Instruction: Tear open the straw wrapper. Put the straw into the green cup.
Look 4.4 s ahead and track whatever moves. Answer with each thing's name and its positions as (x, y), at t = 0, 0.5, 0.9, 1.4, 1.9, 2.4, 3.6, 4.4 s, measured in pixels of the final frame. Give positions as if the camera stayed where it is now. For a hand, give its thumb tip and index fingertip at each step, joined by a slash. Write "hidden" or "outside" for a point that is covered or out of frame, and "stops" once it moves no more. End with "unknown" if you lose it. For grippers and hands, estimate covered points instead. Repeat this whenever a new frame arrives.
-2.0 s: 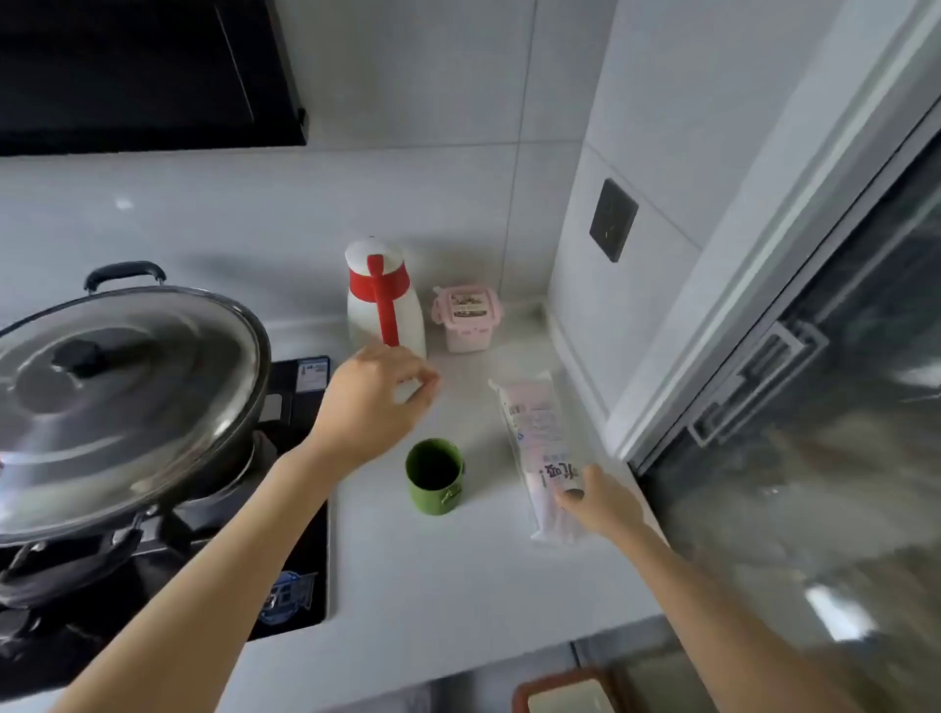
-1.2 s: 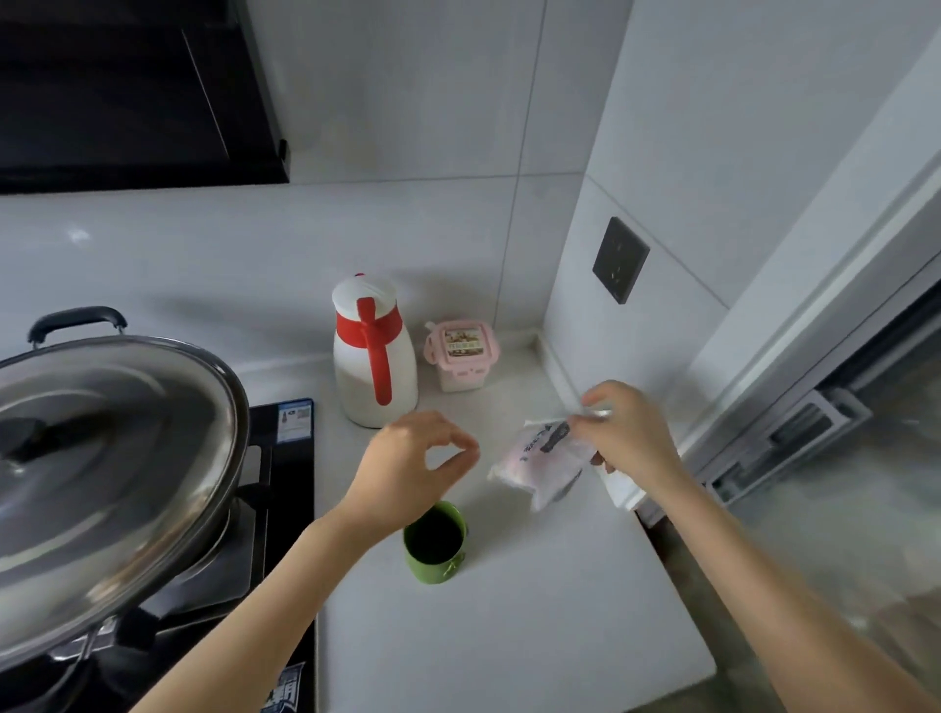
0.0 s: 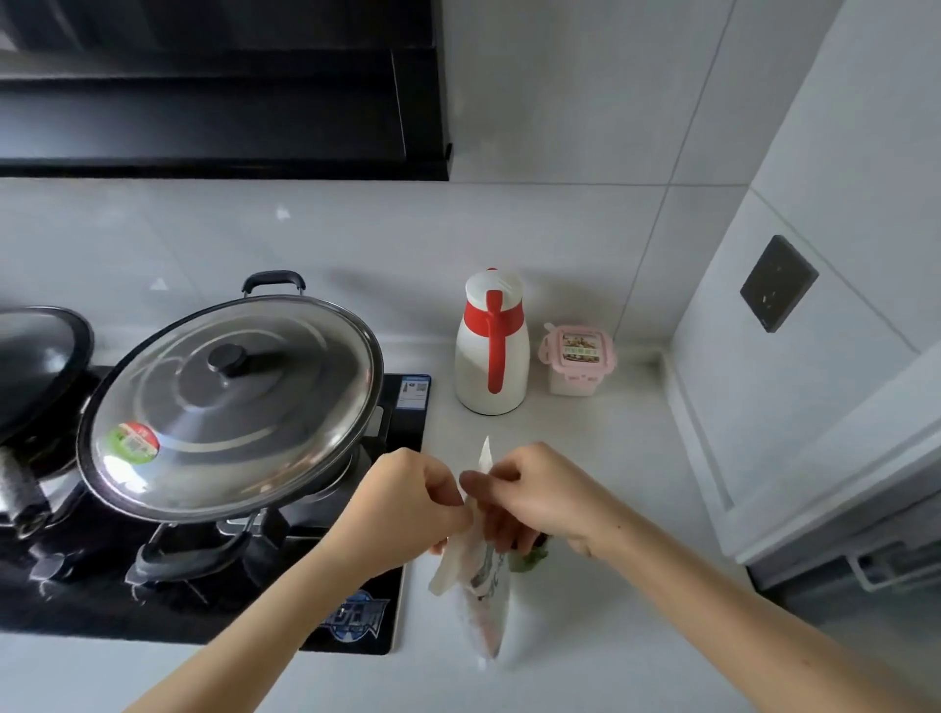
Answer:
plastic straw bag: (479, 570) (497, 576) (526, 581) (547, 607) (537, 645) (509, 670) outside (333, 650)
left hand: (456, 514)/(455, 532) (490, 528)/(475, 528) (527, 542)/(529, 538) (529, 558)/(540, 578) (502, 588)/(468, 601) (482, 697)/(513, 693) outside/(459, 557) (492, 608)/(474, 576)
right hand: (461, 473)/(477, 517) (473, 502)/(482, 529) (519, 512)/(524, 544) (557, 544)/(557, 564) (585, 573)/(606, 586) (544, 601)/(559, 632) (511, 635)/(486, 657) (531, 516)/(490, 526)

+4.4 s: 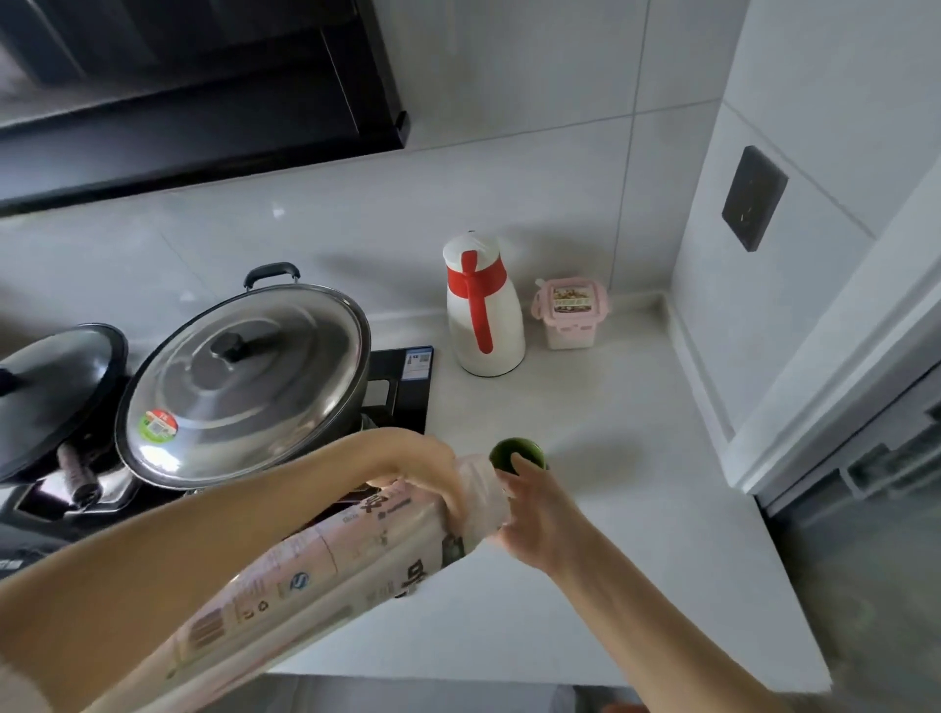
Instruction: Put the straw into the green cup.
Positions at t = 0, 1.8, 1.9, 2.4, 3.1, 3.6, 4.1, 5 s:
plastic straw bag: (324, 581) (352, 551) (345, 549) (342, 547) (342, 557) (321, 571) (320, 564) (331, 547)
bunch of green, orange and pink straws: hidden hidden hidden (466, 461) (502, 434) (599, 345) (524, 415) (531, 398)
left hand: (461, 537)/(454, 515) (451, 517)/(450, 512) (442, 516)/(440, 507) (425, 512)/(434, 493) (437, 512)/(438, 474) (417, 514)/(405, 480) (415, 519)/(401, 480) (426, 516)/(431, 475)
right hand: (506, 457)/(472, 472) (484, 435)/(472, 449) (467, 450)/(463, 444) (464, 444)/(473, 474) (502, 403)/(474, 419) (635, 260)/(623, 319) (520, 355)/(525, 363) (454, 470)/(428, 460)

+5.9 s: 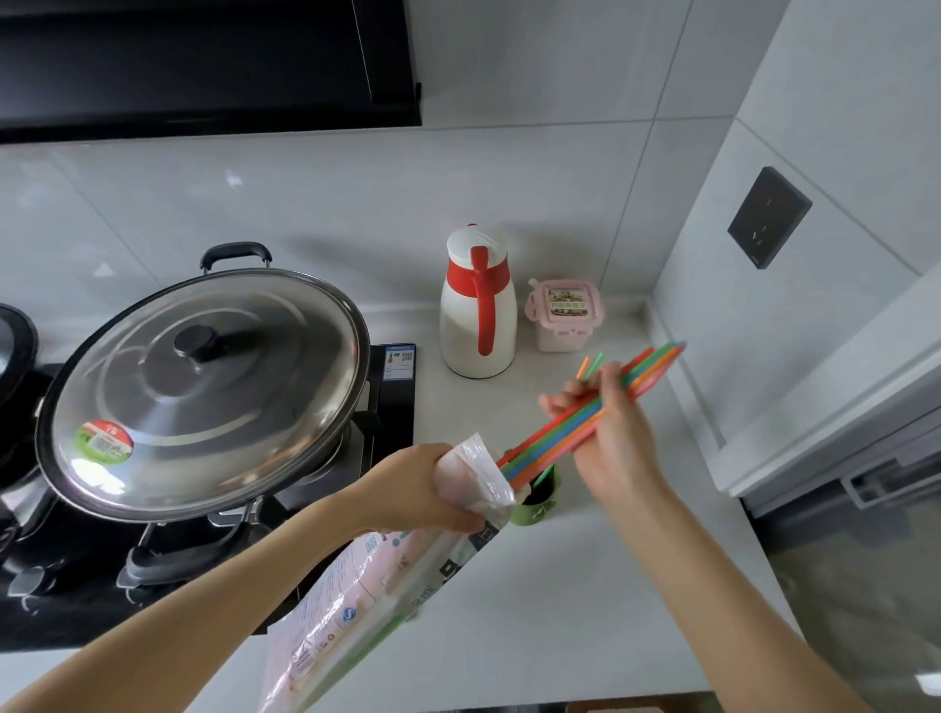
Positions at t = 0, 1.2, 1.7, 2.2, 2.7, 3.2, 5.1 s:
plastic straw bag: (379, 581) (372, 572) (369, 571) (383, 561) (362, 577) (362, 585) (388, 575)
bunch of red, green and blue straws: (581, 422) (590, 402) (590, 402) (590, 402) (590, 402) hidden hidden
bunch of red, green and yellow straws: hidden hidden (510, 477) (549, 439) (621, 392) (556, 429) (582, 417)
left hand: (484, 529)/(476, 486) (475, 530)/(466, 481) (474, 539)/(469, 492) (483, 521)/(485, 475) (464, 534)/(452, 487) (455, 543)/(443, 497) (458, 537)/(455, 530)
right hand: (606, 359)/(585, 381) (507, 468)/(497, 464) (516, 481)/(504, 479) (530, 425)/(506, 448) (671, 302)/(665, 361) (587, 373)/(587, 360) (518, 422)/(485, 433)

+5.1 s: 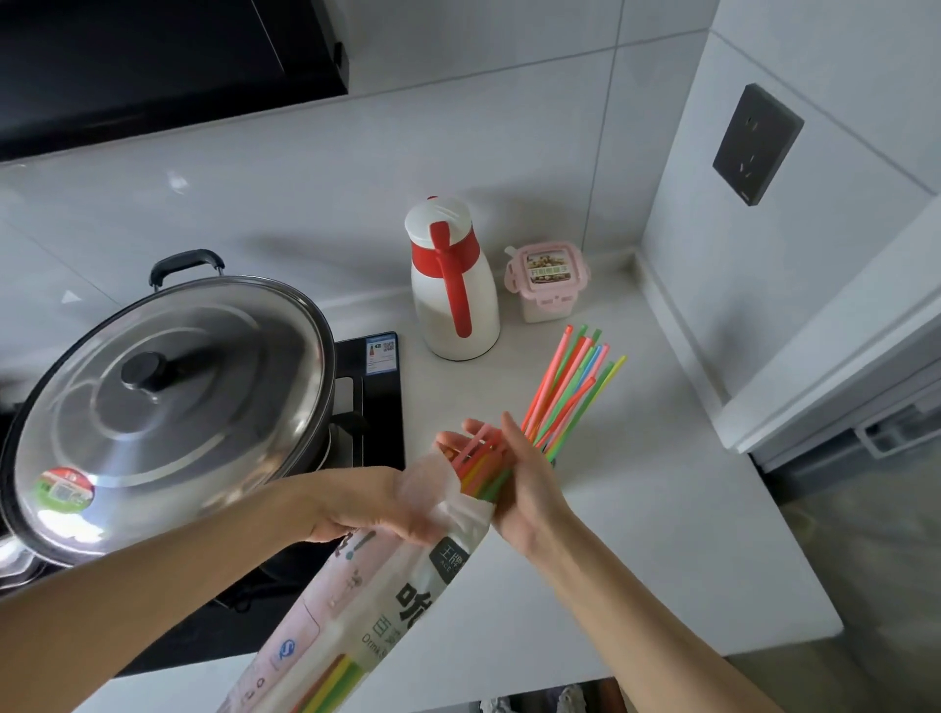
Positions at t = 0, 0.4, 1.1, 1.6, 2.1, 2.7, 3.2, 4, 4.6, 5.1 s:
plastic straw bag: (370, 595) (382, 590) (396, 582) (402, 561) (374, 582) (361, 577) (351, 565) (364, 551) (382, 557) (289, 571)
bunch of yellow, pink and purple straws: (479, 463) (480, 438) (520, 401) (537, 364) (620, 299) (687, 260) (530, 368) (546, 420) stops
single green straw: hidden hidden hidden hidden hidden (493, 418) (459, 392) (481, 387) (528, 391) hidden
left hand: (440, 548)/(441, 536) (457, 532)/(458, 504) (467, 527)/(474, 478) (471, 513)/(475, 468) (452, 525)/(447, 479) (435, 513)/(418, 470) (410, 492)/(390, 465) (429, 485)/(414, 445) (471, 483)/(475, 460) (446, 446)/(444, 446)
right hand: (496, 414)/(462, 430) (471, 431)/(445, 436) (540, 302)/(509, 297) (538, 284)/(499, 304) (656, 159)/(665, 238) (765, 69)/(768, 165) (499, 313)/(529, 356) (496, 353)/(483, 377) (544, 319)/(513, 339) (496, 387)/(455, 403)

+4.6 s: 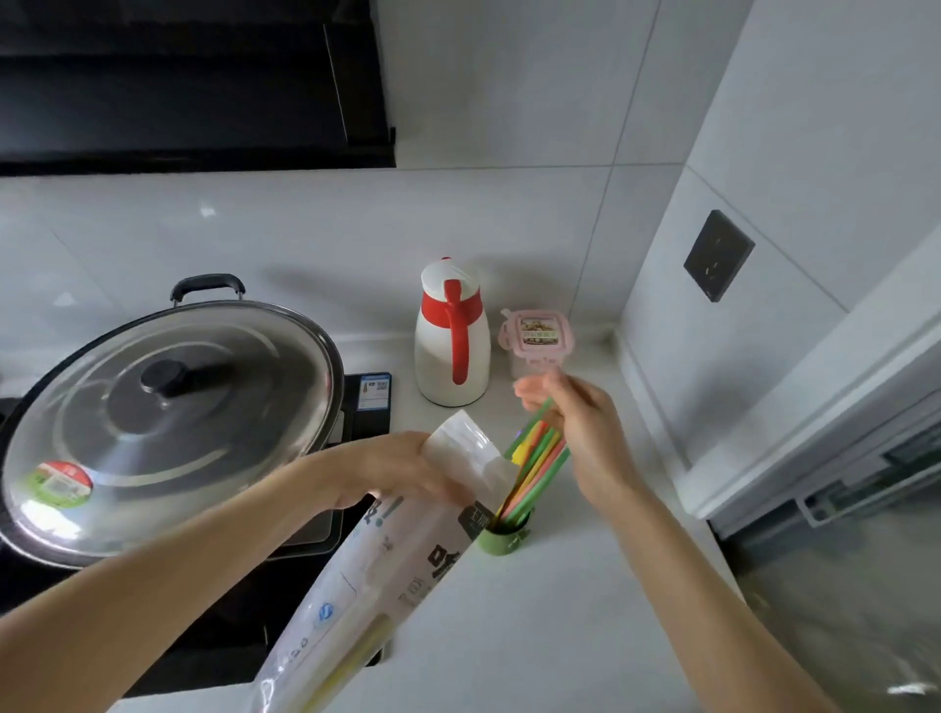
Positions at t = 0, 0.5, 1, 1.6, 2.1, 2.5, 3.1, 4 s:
plastic straw bag: (382, 570) (287, 580) (312, 535) (372, 535) (393, 545) (395, 553) (329, 578) (321, 582)
bunch of multicolored straws: hidden hidden hidden (496, 406) (531, 399) (540, 390) (687, 346) (524, 462)
left hand: (472, 507)/(475, 489) (448, 473)/(440, 478) (488, 439)/(478, 472) (449, 474)/(462, 459) (479, 478)/(488, 452) (477, 483)/(478, 459) (423, 507)/(412, 486) (418, 510)/(411, 488)
right hand: (545, 370)/(518, 384) (493, 428)/(455, 438) (518, 384)/(481, 400) (546, 353)/(509, 374) (539, 340)/(518, 362) (510, 365)/(488, 375) (780, 235)/(755, 312) (511, 380)/(509, 406)

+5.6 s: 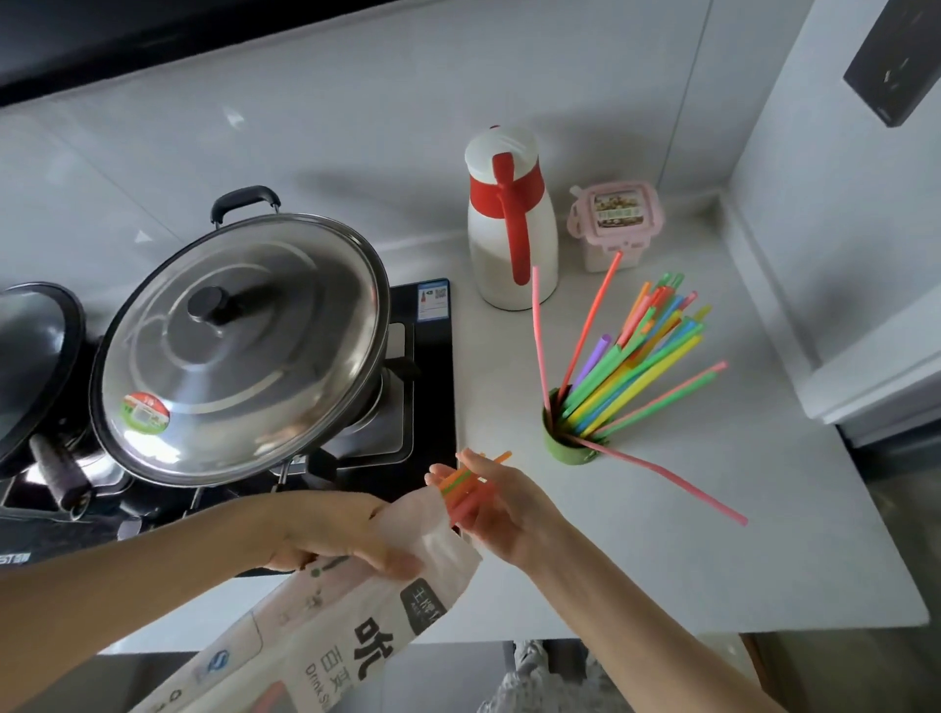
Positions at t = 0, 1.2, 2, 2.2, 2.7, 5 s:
plastic straw bag: (331, 617) (386, 597) (368, 591) (365, 588) (358, 581) hidden
bunch of orange, green and pink straws: (468, 485) (623, 383) (759, 281) (697, 254) (598, 352) (608, 367)
left hand: (420, 577)/(414, 562) (464, 535)/(467, 500) (455, 527)/(442, 501) (446, 532)/(436, 499) (441, 523)/(430, 493) unknown
right hand: (456, 455)/(453, 461) (670, 271)/(668, 351) (824, 111)/(823, 239) (648, 179)/(663, 267) (554, 293)/(572, 300) (500, 451)/(464, 462)

